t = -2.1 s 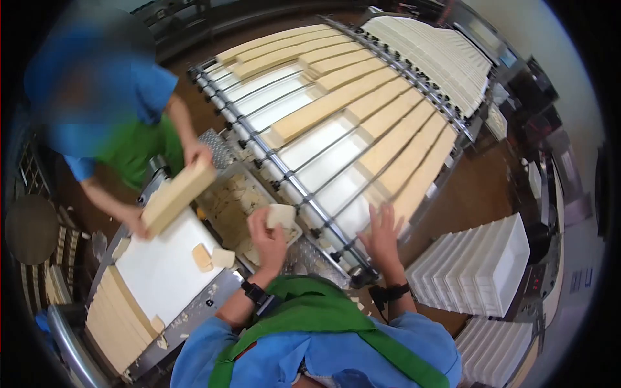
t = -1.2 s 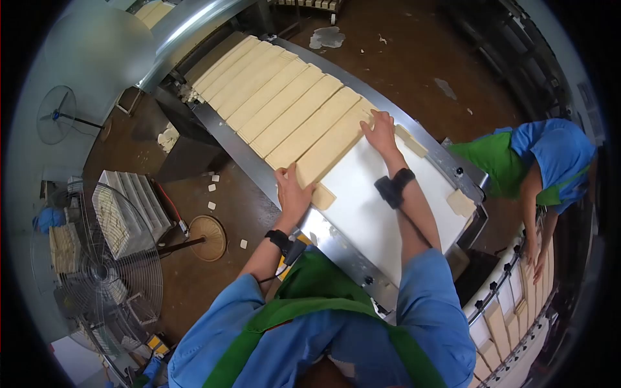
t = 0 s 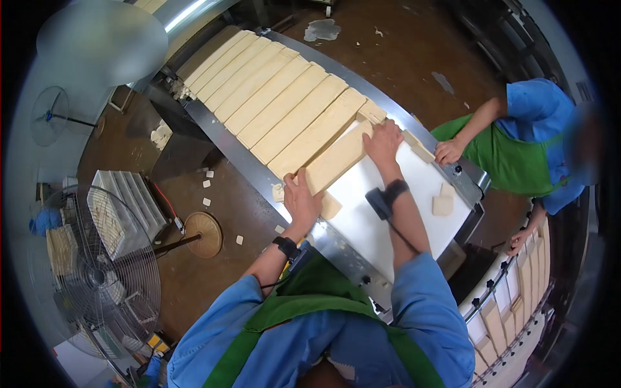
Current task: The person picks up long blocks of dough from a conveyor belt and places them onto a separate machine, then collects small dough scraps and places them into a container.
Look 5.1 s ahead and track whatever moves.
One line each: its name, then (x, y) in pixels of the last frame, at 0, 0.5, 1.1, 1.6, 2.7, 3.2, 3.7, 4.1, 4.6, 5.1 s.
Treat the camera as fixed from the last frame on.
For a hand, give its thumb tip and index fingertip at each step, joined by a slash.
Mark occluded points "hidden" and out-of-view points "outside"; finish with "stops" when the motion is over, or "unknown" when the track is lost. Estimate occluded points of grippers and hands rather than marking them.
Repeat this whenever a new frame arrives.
long dough block: (338, 158) (388, 200) (481, 321) (484, 340) hidden hidden hidden hidden (486, 347) (486, 347)
long dough block: hidden hidden hidden hidden (333, 150) (323, 138) (340, 151) (388, 197) (469, 316) (468, 354)
left hand: (321, 195)/(303, 170) (352, 208)/(360, 178) (464, 310)/(487, 302) (476, 345)/(492, 330) (317, 208)/(296, 197) (305, 180)/(284, 161) (317, 184)/(299, 161) (341, 204)/(347, 173) (432, 292)/(454, 281) (459, 356)/(478, 345)
right hand: (365, 136)/(375, 129) (412, 202)/(426, 204) (490, 333)/(493, 336) (486, 342)/(491, 347) (418, 224)/(428, 205) (349, 113)/(362, 99) (368, 128)/(384, 116) (411, 192)/(430, 192) (482, 321)/(486, 326) (473, 349)/(474, 356)

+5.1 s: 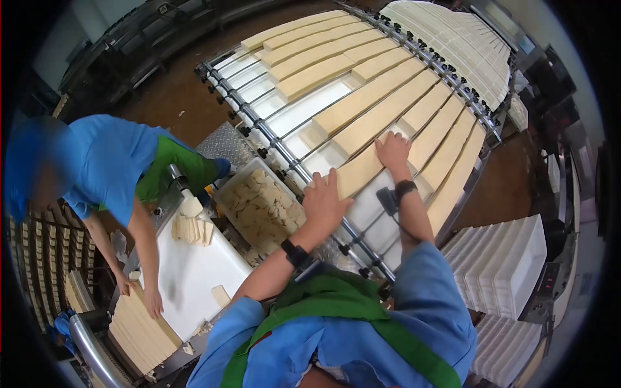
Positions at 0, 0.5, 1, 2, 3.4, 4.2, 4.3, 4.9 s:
long dough block: (363, 168) (384, 149) stops
long dough block: hidden hidden (131, 324) (144, 326) (346, 228) (387, 197) (387, 196) (394, 192)
left hand: (346, 201)/(332, 169) (336, 184)/(329, 162) (207, 282)/(197, 275) (169, 339)/(160, 346) (324, 263)/(309, 234) (345, 228)/(350, 198) (337, 230)/(344, 201) (276, 247)/(262, 232)
right hand: (376, 142)/(391, 135) (342, 181)/(351, 156) (217, 231)/(203, 212) (134, 298)/(129, 287) (390, 168)/(391, 168) (359, 224)/(365, 200) (361, 224)/(360, 203) (353, 223)/(347, 212)

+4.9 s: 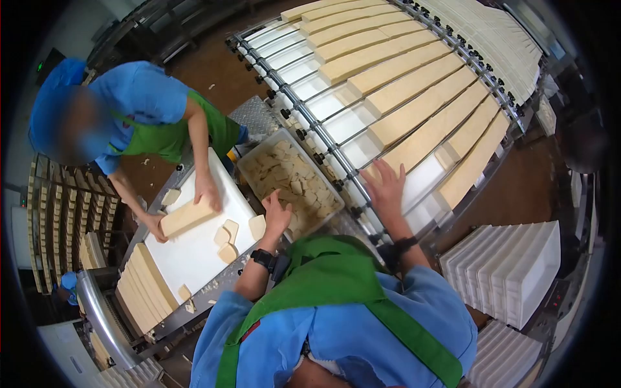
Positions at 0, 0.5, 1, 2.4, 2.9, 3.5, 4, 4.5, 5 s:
long dough block: (155, 275) (155, 275) (155, 275) (161, 265) (188, 240) (383, 192) (412, 190) (428, 176) (436, 170)
left hand: (289, 206)/(278, 190) (272, 220)/(267, 206) (183, 298)/(175, 307) (174, 289)/(161, 293) (185, 267)/(168, 260) (346, 236)/(337, 201) (391, 215)/(382, 188) (396, 203)/(393, 174) (394, 203)/(393, 173)
right hand: (367, 184)/(362, 171) (363, 186)/(360, 161) (179, 240)/(169, 232) (152, 239)/(149, 227) (194, 220)/(201, 203) (437, 152)/(437, 153) (435, 146)/(446, 151) (415, 183)/(428, 165) (399, 206)/(412, 181)

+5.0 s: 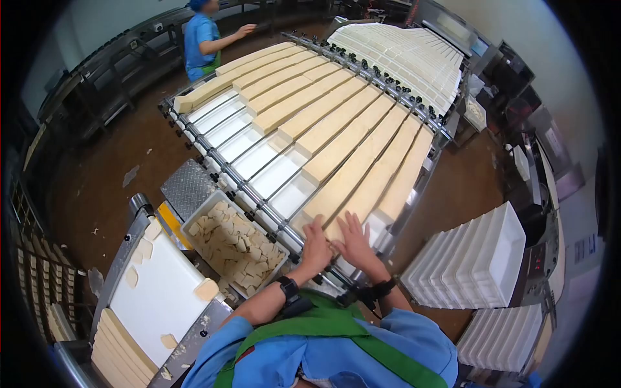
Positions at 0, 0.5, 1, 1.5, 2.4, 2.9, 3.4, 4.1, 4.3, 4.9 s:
long dough block: (361, 202) (354, 205) hidden hidden hidden hidden (329, 221) stops
long dough block: (131, 341) (131, 341) (131, 341) (134, 331) (154, 311) (166, 292) (323, 244) (368, 247) (367, 248) (370, 240)
small dough scrap: (332, 236) (229, 241) hidden hidden hidden hidden hidden hidden hidden hidden
left hand: (327, 242)/(319, 215) (232, 252)/(212, 233) (151, 351)/(144, 360) (149, 361)/(142, 369) (158, 346)/(138, 342) (166, 325)/(145, 318) (282, 285)/(269, 252) (343, 281)/(334, 267) (343, 281)/(339, 271) (338, 286)/(342, 271)
right hand: (333, 243)/(340, 218) (323, 239)/(334, 210) (230, 239)/(219, 217) (115, 319)/(106, 311) (130, 289)/(133, 273) (156, 271)/(161, 251) (368, 211)/(378, 205) (385, 233)/(392, 222) (363, 270)/(370, 256) (342, 282)/(360, 261)

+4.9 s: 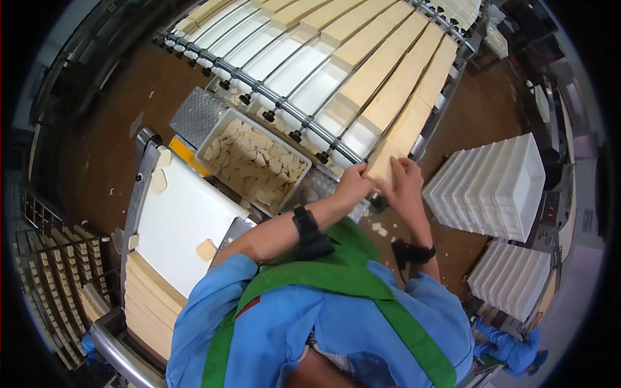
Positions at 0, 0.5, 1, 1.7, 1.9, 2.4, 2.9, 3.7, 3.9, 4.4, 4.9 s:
long dough block: (400, 141) (400, 142) (409, 126) (429, 104) (429, 104) (429, 104) (429, 104) (429, 104) (429, 104) hidden hidden
long dough block: (155, 279) (155, 279) (155, 279) (155, 279) (155, 279) (169, 263) (181, 232) (215, 48) (220, 48) (237, 27) (244, 20)
small dough scrap: (376, 180) (375, 184) (312, 174) hidden hidden hidden hidden hidden hidden hidden hidden
left hand: (373, 187)/(375, 171) (370, 191)/(369, 167) (309, 183)/(305, 153) (176, 254)/(162, 262) (181, 294)/(177, 310) (180, 288)/(171, 303) (188, 268)/(167, 270) (190, 78)/(175, 57) (203, 63)/(186, 45) (208, 46)/(197, 44) (172, 123)/(155, 123)
right hand: (378, 181)/(395, 158) (375, 188)/(391, 162) (360, 151)/(377, 119) (262, 141)/(247, 111) (159, 224)/(144, 215) (138, 260)/(126, 249) (160, 213)/(158, 195) (237, 11)/(245, 5) (242, 23)/(254, 16) (216, 39)/(215, 22) (201, 61)/(192, 44)

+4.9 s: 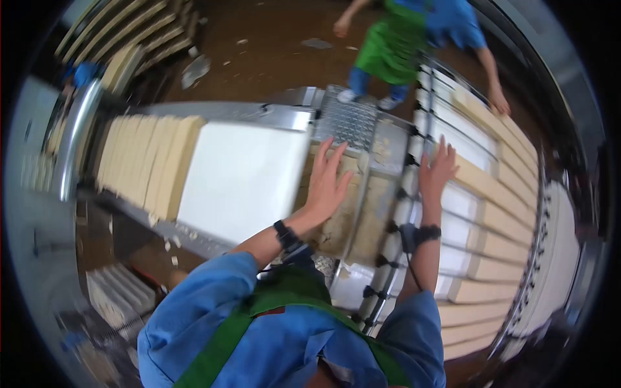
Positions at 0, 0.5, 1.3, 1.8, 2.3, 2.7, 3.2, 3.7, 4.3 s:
long dough block: (179, 168) (194, 167) (248, 184) (326, 192) (441, 184) (450, 194) stops
left hand: (349, 170)/(343, 144) (170, 211)/(154, 208) (196, 219)/(180, 192) (269, 215)/(266, 190) (424, 200)/(445, 172) (447, 201)/(453, 180) (439, 212)/(455, 182) (436, 206)/(453, 180) (443, 184)/(440, 160)
right hand: (424, 153)/(442, 137) (186, 140)/(186, 127) (245, 152)/(266, 143) (373, 197)/(399, 194) (479, 200)/(486, 200) (479, 206)/(494, 211) (487, 199)/(487, 201) (483, 196)/(483, 199) (478, 201)/(493, 198)

